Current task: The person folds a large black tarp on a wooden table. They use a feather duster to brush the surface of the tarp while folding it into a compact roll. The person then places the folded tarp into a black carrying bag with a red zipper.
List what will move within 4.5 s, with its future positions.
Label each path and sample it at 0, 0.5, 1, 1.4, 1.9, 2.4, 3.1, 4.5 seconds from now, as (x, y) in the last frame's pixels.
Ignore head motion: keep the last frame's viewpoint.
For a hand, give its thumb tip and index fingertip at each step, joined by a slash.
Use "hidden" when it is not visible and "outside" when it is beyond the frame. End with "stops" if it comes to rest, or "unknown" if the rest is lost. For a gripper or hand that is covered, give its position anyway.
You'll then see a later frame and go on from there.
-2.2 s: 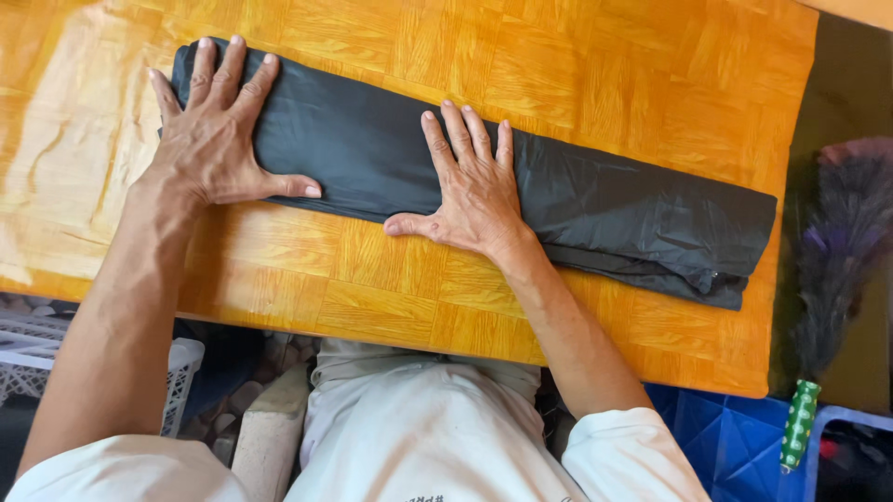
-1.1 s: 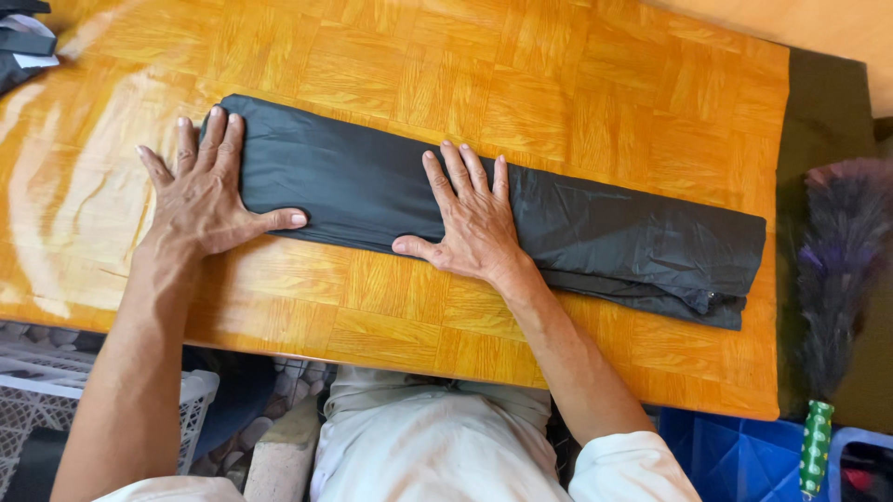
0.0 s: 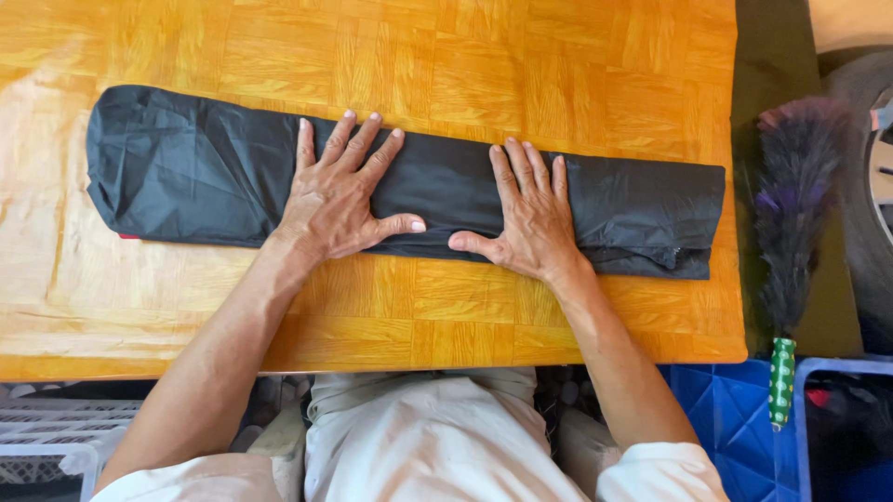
black folded tarp: (412, 192) (369, 193) (376, 191) (385, 193) (383, 195) (394, 197) (388, 195) (376, 194)
left hand: (425, 228)/(400, 133) (453, 218)/(460, 157) (461, 236)/(457, 156) (529, 252)/(541, 172) (529, 254)/(549, 184) (515, 248)/(544, 181) (529, 257)/(547, 186) (525, 223)/(547, 185)
right hand: (451, 248)/(494, 150) (425, 253)/(471, 154) (512, 233)/(564, 158) (527, 228)/(583, 154) (622, 202)/(679, 167) (486, 223)/(519, 143) (704, 223)/(724, 185) (444, 315)/(494, 263)

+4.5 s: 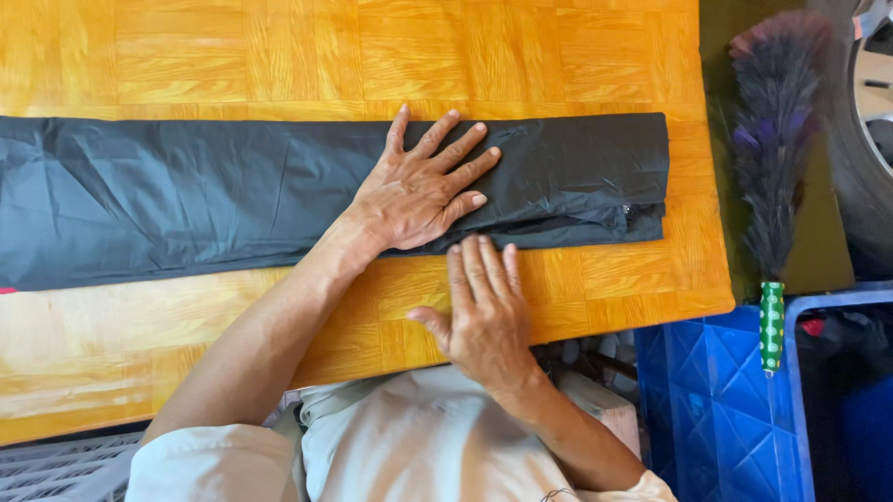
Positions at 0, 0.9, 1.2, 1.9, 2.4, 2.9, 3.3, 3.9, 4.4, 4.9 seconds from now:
left hand: (481, 200)/(501, 153) (486, 213)/(490, 143) (481, 210)/(474, 136) (421, 211)/(399, 129) (426, 212)/(400, 127) (433, 213)/(402, 132) (431, 206)/(407, 130) (373, 197)/(356, 129) (336, 193)/(293, 121) (291, 185)/(249, 116)
right hand: (406, 313)/(453, 249) (544, 146)/(607, 109) (541, 149)/(608, 109) (382, 201)/(416, 115) (580, 128)/(652, 93) (413, 186)/(424, 123) (429, 188)/(441, 126) (355, 218)/(362, 132) (345, 237)/(357, 130) (301, 253)/(299, 137)

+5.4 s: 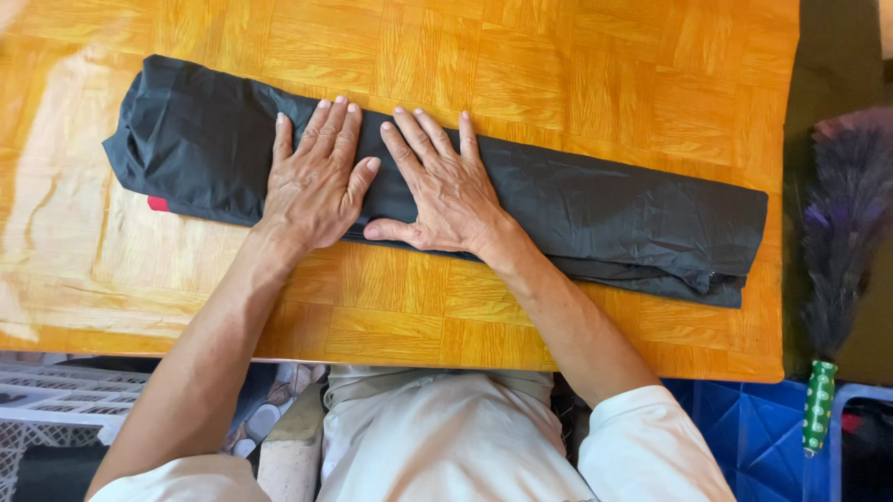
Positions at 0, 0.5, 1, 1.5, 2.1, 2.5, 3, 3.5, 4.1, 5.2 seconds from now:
black folded tarp: (426, 188) (432, 190) (436, 192) (445, 192) (448, 191) (446, 194) (439, 192) (432, 189) (436, 188) (452, 190)
left hand: (375, 162)/(354, 106) (368, 166)/(329, 98) (336, 154)/(290, 88) (295, 134)/(269, 87) (299, 139)/(233, 75) (300, 145)/(218, 73) (298, 133)/(202, 58) (431, 219)/(409, 118) (441, 216)/(419, 128) (631, 254)/(649, 215)
right hand: (366, 234)/(385, 126) (342, 238)/(358, 122) (334, 234)/(344, 120) (305, 234)/(311, 116) (305, 233)/(314, 115) (316, 241)/(321, 123) (384, 253)/(398, 137) (398, 254)/(420, 139) (541, 255)/(591, 170) (763, 273)/(797, 258)

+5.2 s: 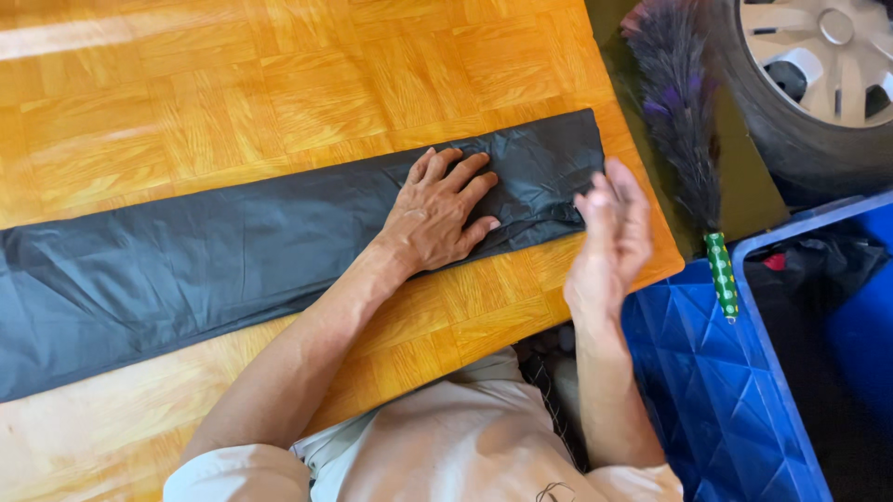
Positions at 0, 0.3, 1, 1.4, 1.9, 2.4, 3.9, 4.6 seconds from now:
black folded tarp: (293, 241) (299, 241) (279, 246) (233, 254) (231, 257) (225, 259) (201, 266) (249, 257)
left hand: (492, 224)/(492, 180) (490, 224)/(491, 182) (489, 225)/(487, 174) (423, 140)/(440, 119) (437, 181)/(417, 141) (410, 147)/(401, 137) (398, 252)/(379, 202) (382, 256)/(362, 212)
right hand: (598, 196)/(621, 168) (622, 254)/(589, 232) (508, 209)/(524, 187) (474, 217)/(473, 175) (459, 234)/(466, 156) (412, 205)/(436, 150) (393, 200)/(418, 148) (371, 216)/(397, 156)

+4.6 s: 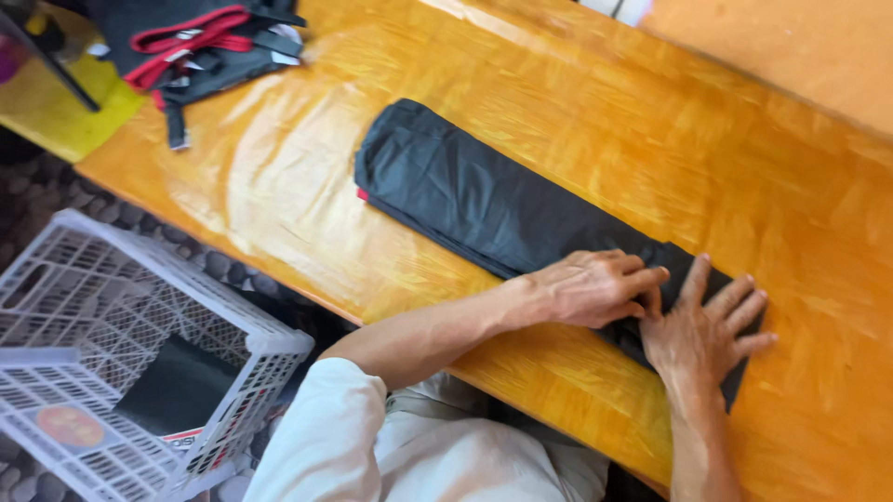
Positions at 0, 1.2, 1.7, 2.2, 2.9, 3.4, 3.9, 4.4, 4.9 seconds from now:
black folded tarp: (544, 234) (559, 236) (537, 231) (544, 230) (540, 225) (538, 223) (535, 222) stops
black pouch with red zipper: (174, 21) outside (656, 95) (783, 180) (785, 200) (773, 198) (768, 198) (762, 198) (759, 198)
left hand: (643, 315)/(664, 276) (262, 5)/outside (647, 161)/(646, 163) (714, 188)/(723, 192) (684, 215)/(698, 210) (682, 224)/(695, 218) (681, 223)/(698, 217) (675, 221)/(694, 218) (656, 260)/(658, 257)

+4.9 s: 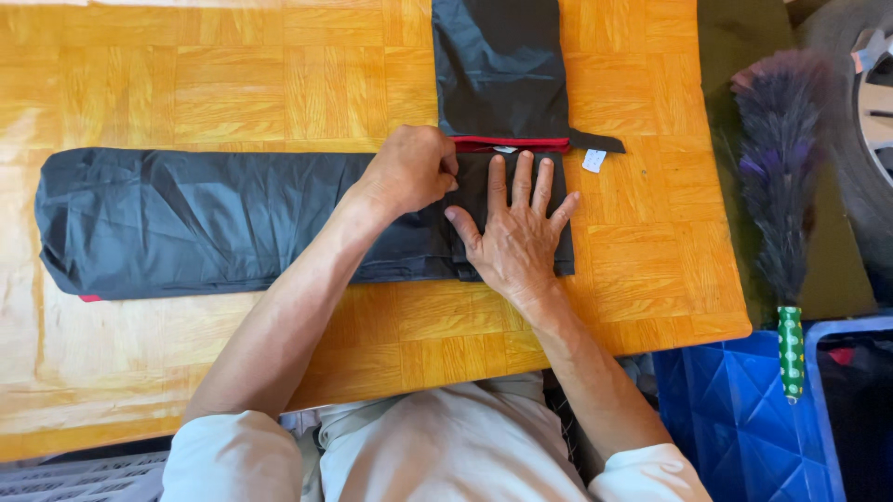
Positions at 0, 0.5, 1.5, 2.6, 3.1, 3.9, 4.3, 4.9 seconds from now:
black folded tarp: (304, 219) (298, 221) (295, 217) (359, 218) (349, 216) (305, 223) stops
left hand: (451, 178)/(451, 174) (443, 195)/(447, 181) (450, 209)/(460, 178) (499, 244)/(502, 189) (497, 218)/(508, 188) (414, 137)/(394, 156) (409, 172)/(395, 158) (406, 157)/(402, 149)
right hand: (450, 212)/(497, 164) (528, 221)/(562, 184) (468, 223)/(516, 202) (545, 230)/(564, 227) (510, 239)/(531, 239) (486, 252)/(455, 212) (468, 229)/(495, 165) (427, 227)/(452, 174)

